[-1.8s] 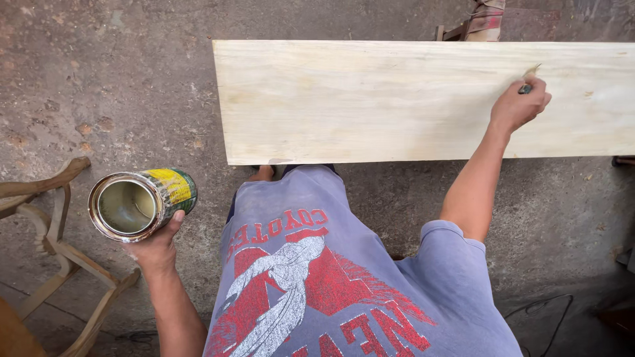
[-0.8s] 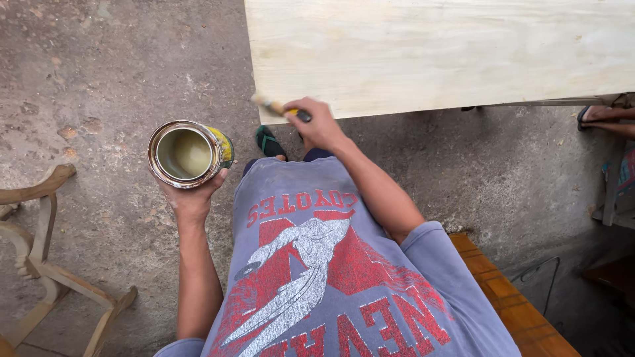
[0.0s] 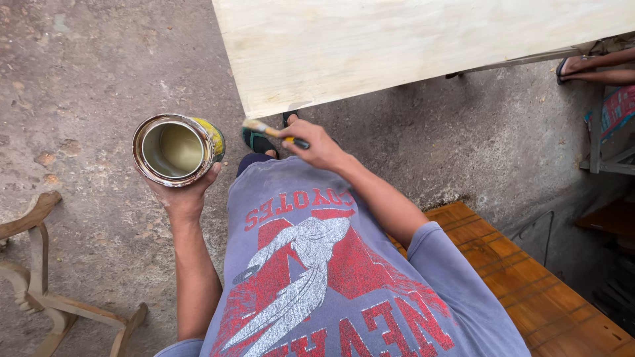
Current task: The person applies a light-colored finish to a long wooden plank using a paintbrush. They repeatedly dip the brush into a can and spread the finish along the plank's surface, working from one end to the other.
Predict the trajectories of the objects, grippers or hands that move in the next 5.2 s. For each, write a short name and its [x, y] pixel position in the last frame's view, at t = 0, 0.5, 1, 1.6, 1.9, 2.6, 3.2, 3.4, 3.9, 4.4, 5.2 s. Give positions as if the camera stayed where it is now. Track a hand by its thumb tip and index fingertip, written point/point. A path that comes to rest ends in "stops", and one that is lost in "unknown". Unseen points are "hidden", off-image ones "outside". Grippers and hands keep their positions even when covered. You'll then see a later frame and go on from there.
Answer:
open metal can with yellow label: [178, 150] [200, 143] [209, 134] [217, 128] [222, 134] [240, 112] [311, 88] [326, 90] [363, 104] [383, 83] [376, 49]
paintbrush with yellow and black handle: [275, 133] [340, 100] [400, 17] outside outside outside [508, 51] [487, 53] [447, 120] [551, 58] outside
left hand: [220, 169]/[156, 143] [240, 162]/[173, 135] [249, 150]/[182, 125] [257, 136]/[203, 114] [264, 139]/[206, 127] [274, 123]/[229, 102] [337, 113]/[288, 71] [349, 116]/[304, 76] [382, 128]/[345, 90] [398, 116]/[365, 68] [406, 73]/[356, 49]
right hand: [290, 147]/[286, 137] [340, 110]/[341, 106] [391, 17]/[396, 17] outside outside outside [522, 46]/[523, 43] [489, 52]/[493, 43] [453, 120]/[453, 116] [563, 64]/[564, 60] outside

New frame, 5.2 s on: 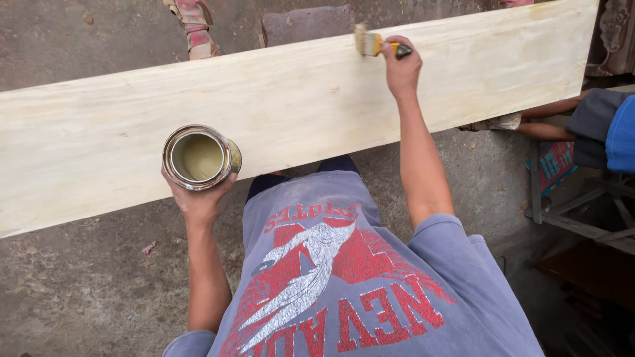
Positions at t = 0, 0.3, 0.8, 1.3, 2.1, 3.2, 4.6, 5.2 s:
open metal can with yellow label: [200, 158] [195, 167] [229, 158] [264, 135] [287, 169] [311, 169] [259, 176] [266, 171]
paintbrush with yellow and black handle: [380, 46] [318, 78] [555, 44] [443, 124] [439, 177] [324, 163] [374, 117] [350, 103]
left hand: [235, 179]/[178, 157] [228, 183]/[169, 161] [260, 176]/[215, 146] [293, 159]/[255, 123] [303, 196]/[270, 152] [323, 191]/[286, 149] [284, 197]/[232, 161] [288, 195]/[243, 154]
right hand: [383, 46]/[384, 44] [327, 78]/[329, 73] [549, 42]/[558, 39] [452, 128]/[450, 124] [447, 178]/[449, 173] [318, 167]/[324, 156] [376, 114]/[380, 111] [350, 109]/[351, 103]

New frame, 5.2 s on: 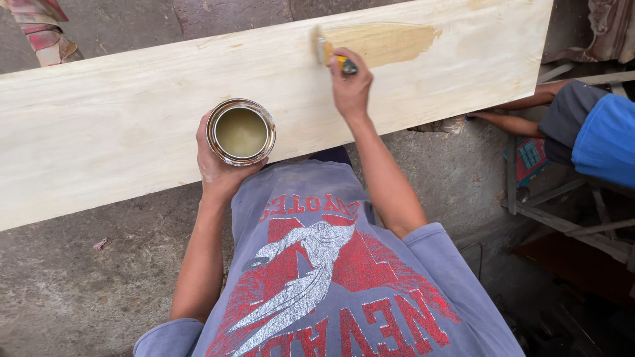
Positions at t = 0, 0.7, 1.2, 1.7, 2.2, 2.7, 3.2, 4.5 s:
open metal can with yellow label: [241, 133] [246, 119] [265, 108] [277, 111] [283, 110] [284, 107] [283, 113] [315, 107]
paintbrush with yellow and black handle: [334, 57] [346, 29] [387, 21] [430, 2] outside [500, 1] [467, 15] [335, 99]
left hand: [267, 160]/[213, 113] [275, 147]/[218, 97] [295, 136]/[237, 88] [306, 136]/[248, 91] [314, 138]/[254, 96] [312, 134]/[256, 91] [310, 139]/[254, 90] [321, 137]/[291, 76]
right hand: [334, 63]/[336, 57] [350, 36]/[352, 30] [390, 29]/[393, 22] [444, 3]/outside outside [493, 8]/[497, 6] [473, 1]/[473, 4] [330, 103]/[334, 90]

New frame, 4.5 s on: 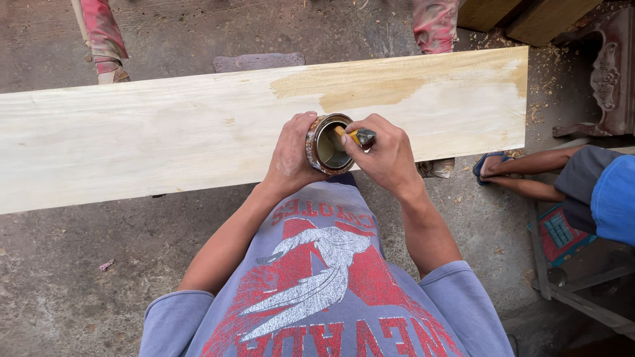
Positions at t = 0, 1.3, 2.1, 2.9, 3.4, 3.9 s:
open metal can with yellow label: [332, 144] [271, 149] [275, 143] [295, 135] [299, 134] [293, 136]
paintbrush with yellow and black handle: [349, 136] [432, 140] [399, 133] [473, 119] [492, 109] [498, 112]
left hand: [335, 171]/[316, 116] [290, 179]/[249, 126] [292, 173]/[257, 118] [314, 166]/[277, 118] [318, 166]/[279, 115] [313, 166]/[273, 116]
right hand: [345, 138]/[350, 129] [428, 142]/[431, 139] [398, 135]/[400, 133] [463, 118]/[465, 115] [486, 100]/[486, 102] [503, 101]/[505, 110]

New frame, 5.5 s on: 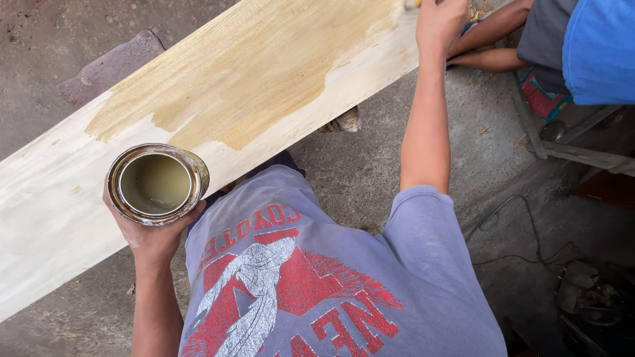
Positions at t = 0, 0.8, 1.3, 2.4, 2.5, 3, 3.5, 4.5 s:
open metal can with yellow label: [158, 184] [154, 185] [156, 189] [198, 218] [198, 220] [202, 218] [155, 229] [105, 261]
paintbrush with yellow and black handle: hidden [463, 61] [402, 83] [205, 230] [207, 227] [215, 223] [238, 196] [312, 95]
left hand: [203, 203]/[124, 177] [201, 207]/[121, 178] [200, 213]/[111, 176] [226, 227]/[145, 213] [228, 228]/[146, 215] [229, 227]/[148, 211] [193, 241]/[101, 233] [157, 268]/[56, 262]

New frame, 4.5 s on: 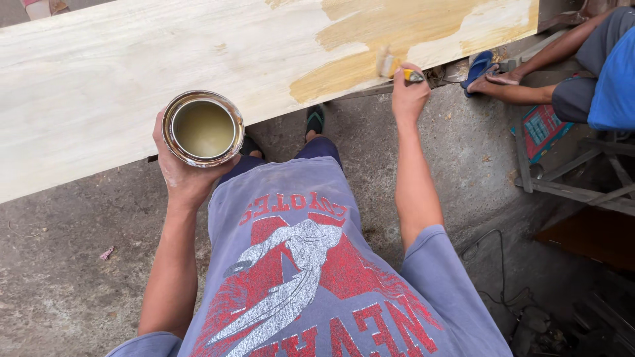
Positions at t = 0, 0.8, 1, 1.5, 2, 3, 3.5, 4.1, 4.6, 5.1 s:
open metal can with yellow label: [203, 129] [201, 123] [199, 119] [212, 113] [219, 113] [221, 121] [242, 118] [244, 122] [245, 121] [236, 111]
paintbrush with yellow and black handle: [399, 69] [343, 97] [375, 95] [431, 89] [459, 77] [492, 49] [512, 26] [467, 35] [488, 22] [482, 55]
left hand: [240, 158]/[165, 109] [239, 153]/[156, 109] [241, 151]/[169, 109] [249, 146]/[185, 103] [255, 144]/[191, 98] [260, 150]/[196, 113] [277, 147]/[208, 107] [280, 147]/[214, 106] [278, 150]/[214, 107] [274, 143]/[212, 105]
right hand: [391, 70]/[393, 66] [349, 100]/[352, 92] [377, 100]/[379, 92] [421, 91]/[422, 87] [445, 78]/[449, 73] [500, 43]/[503, 41] [515, 21]/[526, 27] [479, 30]/[486, 25] [469, 23]/[470, 19] [464, 60]/[467, 54]

